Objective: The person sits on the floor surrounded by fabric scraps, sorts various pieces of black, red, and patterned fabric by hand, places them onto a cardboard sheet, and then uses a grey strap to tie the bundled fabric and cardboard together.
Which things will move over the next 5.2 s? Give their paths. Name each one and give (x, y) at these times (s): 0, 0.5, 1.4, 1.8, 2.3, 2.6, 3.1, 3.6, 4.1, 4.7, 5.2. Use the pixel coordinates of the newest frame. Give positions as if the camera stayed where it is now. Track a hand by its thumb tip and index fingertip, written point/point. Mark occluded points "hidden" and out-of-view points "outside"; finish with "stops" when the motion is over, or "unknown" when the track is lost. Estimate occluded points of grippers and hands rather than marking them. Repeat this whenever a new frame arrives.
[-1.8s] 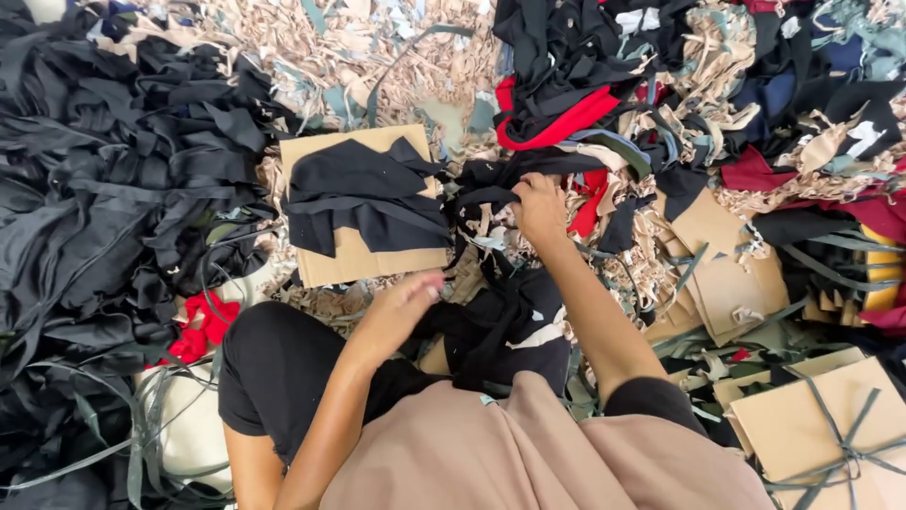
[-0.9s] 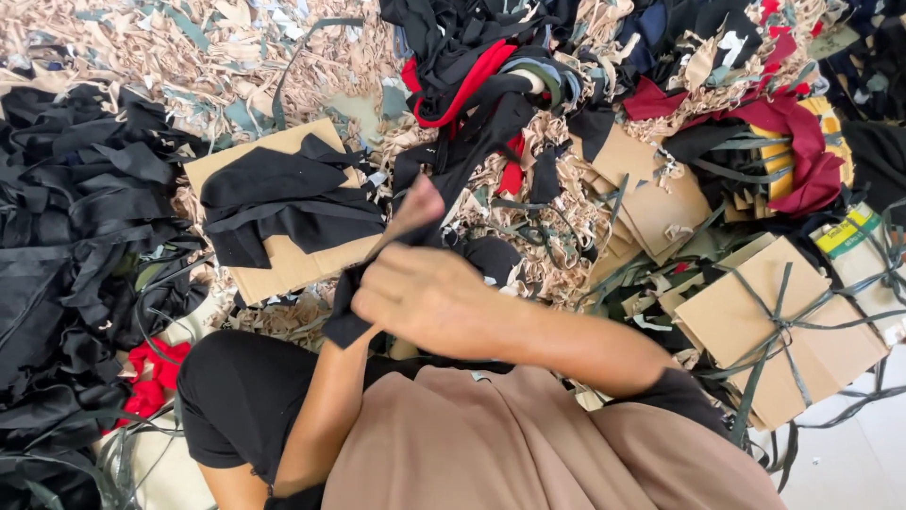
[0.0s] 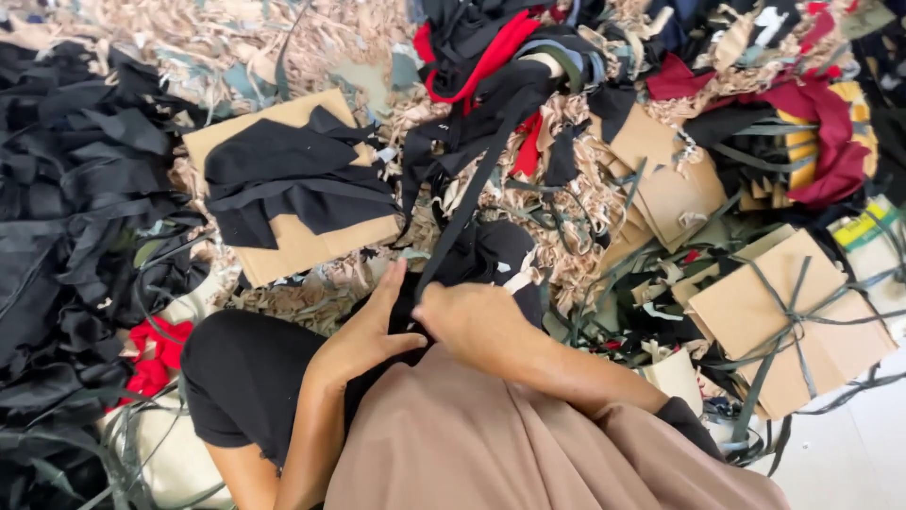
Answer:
long black fabric strip: (446, 248) (384, 283) (215, 365) (387, 287) (398, 232) (368, 264) (261, 169) (266, 165) (280, 166) (273, 165) (291, 157)
left hand: (430, 337)/(403, 255) (320, 338)/(325, 316) (68, 409)/(74, 388) (286, 368)/(238, 294) (335, 283)/(337, 249) (358, 258)/(356, 218) (184, 224)/(158, 203) (235, 198)/(193, 181) (257, 204)/(209, 184) stops
right hand: (422, 309)/(442, 309) outside (402, 275)/(404, 265) (404, 243)/(401, 245) (515, 197)/(498, 183) (372, 345)/(347, 297) (324, 146)/(313, 113) (273, 185)/(265, 127) (299, 152)/(281, 115) (249, 181)/(240, 142) (355, 212)/(363, 160)

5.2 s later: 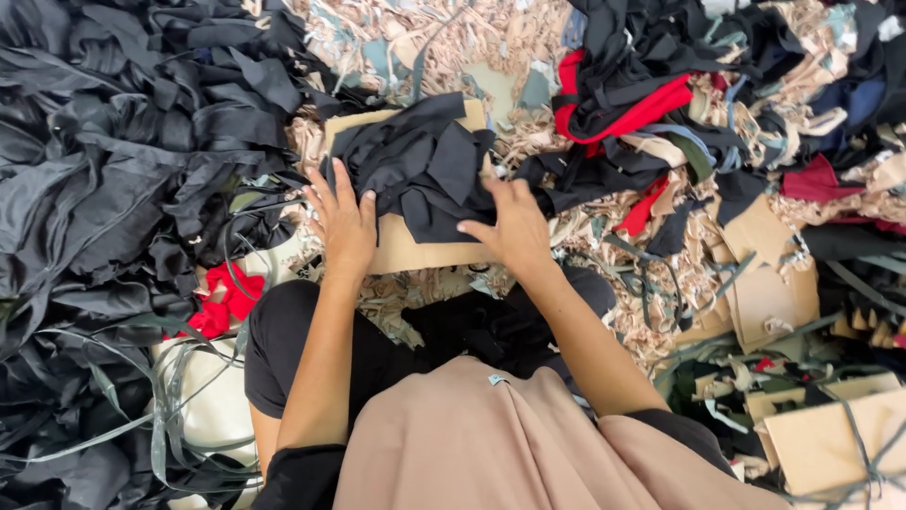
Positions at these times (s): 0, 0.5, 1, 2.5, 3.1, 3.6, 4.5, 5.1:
long narrow black fabric strip: hidden hidden (580, 177) (468, 343) (476, 369) (525, 428) (540, 442) (524, 298)
left hand: (369, 195)/(335, 161) (369, 198)/(337, 167) (373, 201)/(337, 168) (451, 320)/(456, 277) (453, 417)/(450, 336) (481, 386)/(482, 400) (550, 348)/(566, 333) (454, 355)/(464, 331)
right hand: (461, 231)/(485, 181) (436, 196)/(447, 150) (406, 192)/(414, 154) (486, 364)/(482, 327) (450, 397)/(461, 368) (553, 438)/(502, 350) outside (566, 268)/(548, 244)

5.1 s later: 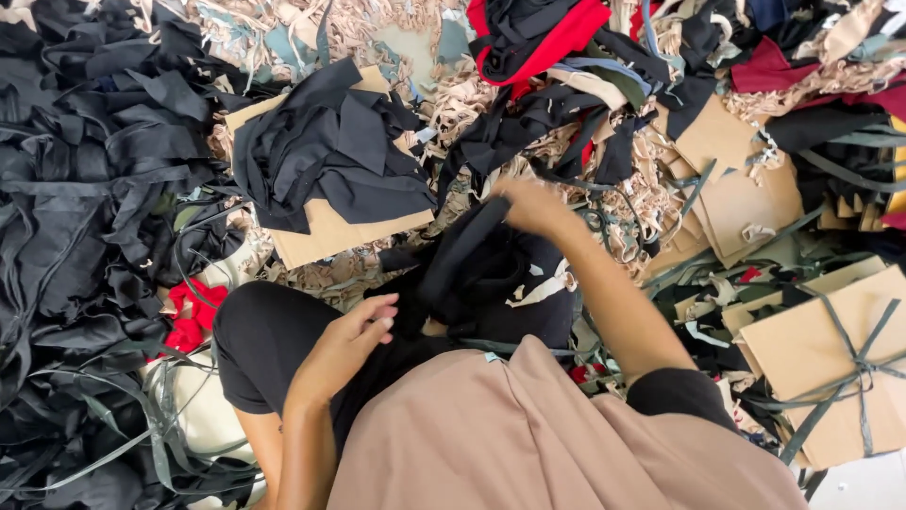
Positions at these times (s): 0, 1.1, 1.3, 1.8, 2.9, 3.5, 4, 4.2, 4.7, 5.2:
long narrow black fabric strip: (460, 255) (458, 215) (464, 216) (463, 178) (362, 263) (300, 205) (304, 220) (306, 219) (303, 222) (317, 210)
tangled black fabric scraps: (510, 127) (636, 68) (621, 82) (625, 68) (621, 79) stops
left hand: (387, 325)/(398, 300) (395, 292)/(405, 282) (400, 288)/(410, 276) (404, 286)/(415, 276) (339, 292)/(331, 252) (282, 258)/(283, 235) (280, 255)/(280, 230) (280, 254)/(274, 226) (279, 254)/(267, 226) (388, 219)/(367, 177)
right hand: (505, 216)/(484, 196) (541, 154)/(560, 83) (528, 169)/(506, 163) (707, 34)/(699, 3) (407, 261)/(397, 249) (335, 218)/(308, 167) (314, 248)/(306, 229) (334, 237)/(322, 220) (317, 238)/(297, 224) (413, 186)/(389, 175)

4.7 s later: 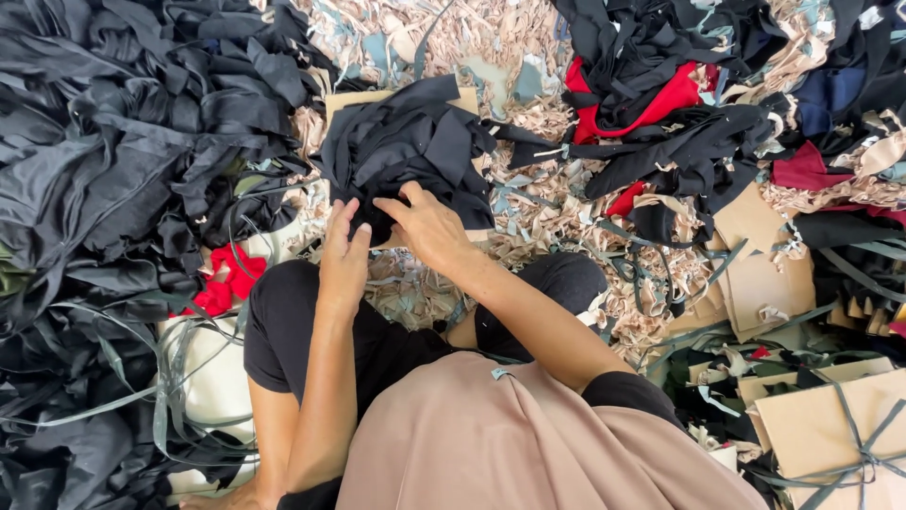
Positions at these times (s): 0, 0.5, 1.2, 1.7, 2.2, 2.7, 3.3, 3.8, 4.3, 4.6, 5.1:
bunch of beige and grey fabric shreds: hidden hidden (543, 208) (543, 208) (543, 208) (543, 208) (541, 180) (537, 182) (537, 185) (550, 170) (625, 187)
left hand: (363, 227)/(353, 199) (469, 220)/(460, 177) (476, 247)/(487, 220) (432, 284)/(441, 269) (396, 270)/(402, 252) (508, 265)/(491, 232) (506, 252)/(495, 222) (450, 294)/(427, 268) (509, 263)/(496, 220) (533, 244)/(528, 213) (586, 202)/(589, 139)
right hand: (394, 222)/(380, 204) (493, 196)/(477, 181) (542, 176)/(541, 162) (414, 234)/(371, 177) (388, 208)/(389, 139) (534, 225)/(551, 190) (528, 229)/(525, 225) (497, 233)/(515, 208) (513, 246)/(505, 229) (546, 240)/(528, 219) (594, 188)/(577, 151)

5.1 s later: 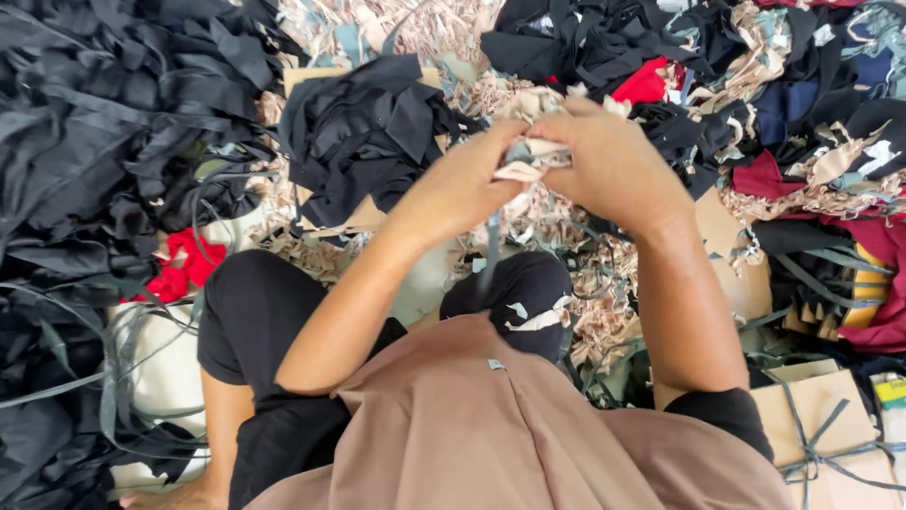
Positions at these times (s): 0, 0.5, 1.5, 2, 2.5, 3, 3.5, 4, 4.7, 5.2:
bunch of beige and grey fabric shreds: (535, 156) (382, 117) (350, 145) (354, 144) (351, 148) (357, 150) (367, 145) (353, 154) (367, 150) (350, 176)
left hand: (528, 188)/(534, 127) (376, 138)/(378, 58) (339, 177)/(323, 143) (346, 166)/(324, 127) (351, 176)/(327, 147) (340, 191)/(311, 162) (353, 200)/(323, 146) (351, 219)/(330, 180) (383, 180)/(368, 134) (635, 282)/(659, 259)
right hand: (541, 177)/(525, 140) (401, 103)/(378, 78) (385, 255)/(379, 255) (369, 158)/(348, 141) (370, 180)/(364, 148) (456, 200)/(463, 118) (466, 181)/(465, 173) (448, 135)/(446, 121) (410, 193)/(401, 146) (635, 281)/(657, 260)

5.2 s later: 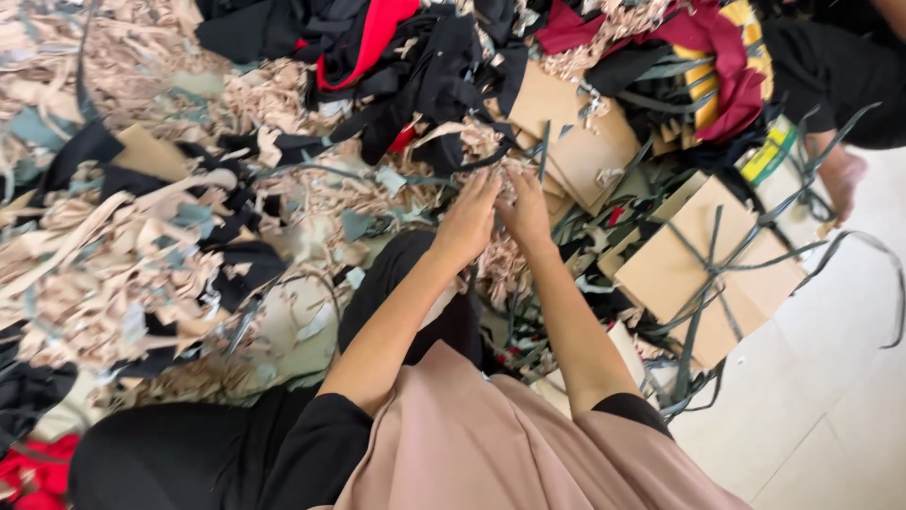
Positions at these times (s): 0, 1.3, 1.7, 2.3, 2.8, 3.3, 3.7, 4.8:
bunch of beige fabric shreds: (498, 191) (19, 157) (53, 299) (125, 267) (124, 261) (97, 267) (110, 259) (110, 259)
left hand: (490, 209)/(497, 175) outside outside (108, 315)/(81, 312) (117, 301)/(84, 295) (140, 299)/(89, 285) (115, 314)/(61, 283) (478, 173)/(473, 171)
right hand: (497, 201)/(504, 169) outside (63, 305)/(15, 270) (168, 210)/(87, 165) (205, 209)/(159, 131) (121, 287)/(87, 252) (143, 287)/(116, 246) (520, 171)/(520, 179)

